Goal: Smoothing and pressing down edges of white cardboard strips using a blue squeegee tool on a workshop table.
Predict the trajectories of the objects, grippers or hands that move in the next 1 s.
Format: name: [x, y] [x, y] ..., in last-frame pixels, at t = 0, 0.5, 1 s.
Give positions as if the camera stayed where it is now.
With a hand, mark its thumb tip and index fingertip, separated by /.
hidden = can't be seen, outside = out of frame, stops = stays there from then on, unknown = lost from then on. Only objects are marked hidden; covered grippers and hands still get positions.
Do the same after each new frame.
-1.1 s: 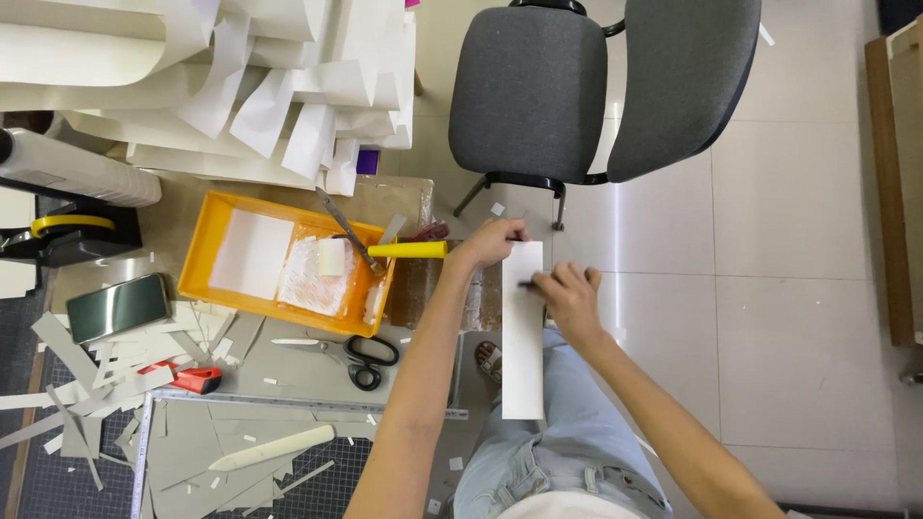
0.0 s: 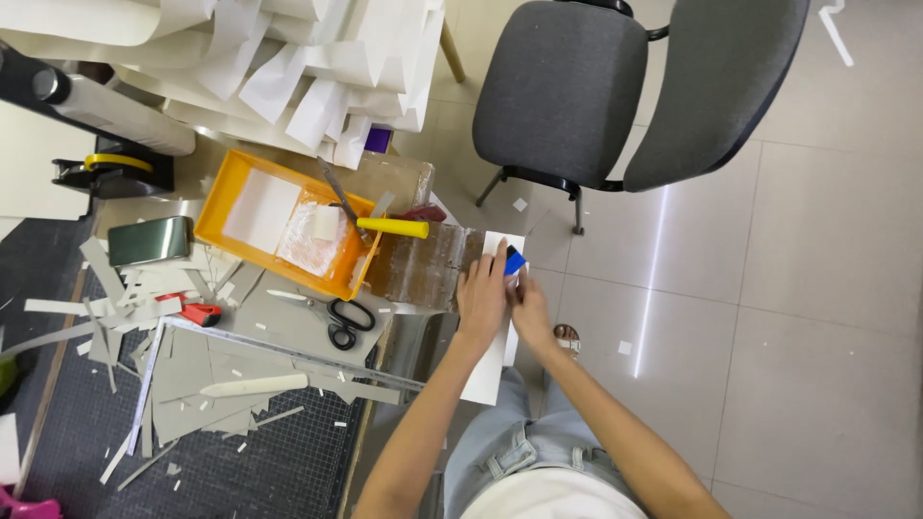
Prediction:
white folded cardboard strip: [495, 320] [507, 315] [511, 310]
blue squeegee: [513, 262] [528, 241] [488, 237]
left hand: [511, 275]/[505, 243] [518, 247]/[529, 215] [492, 238]/[462, 212]

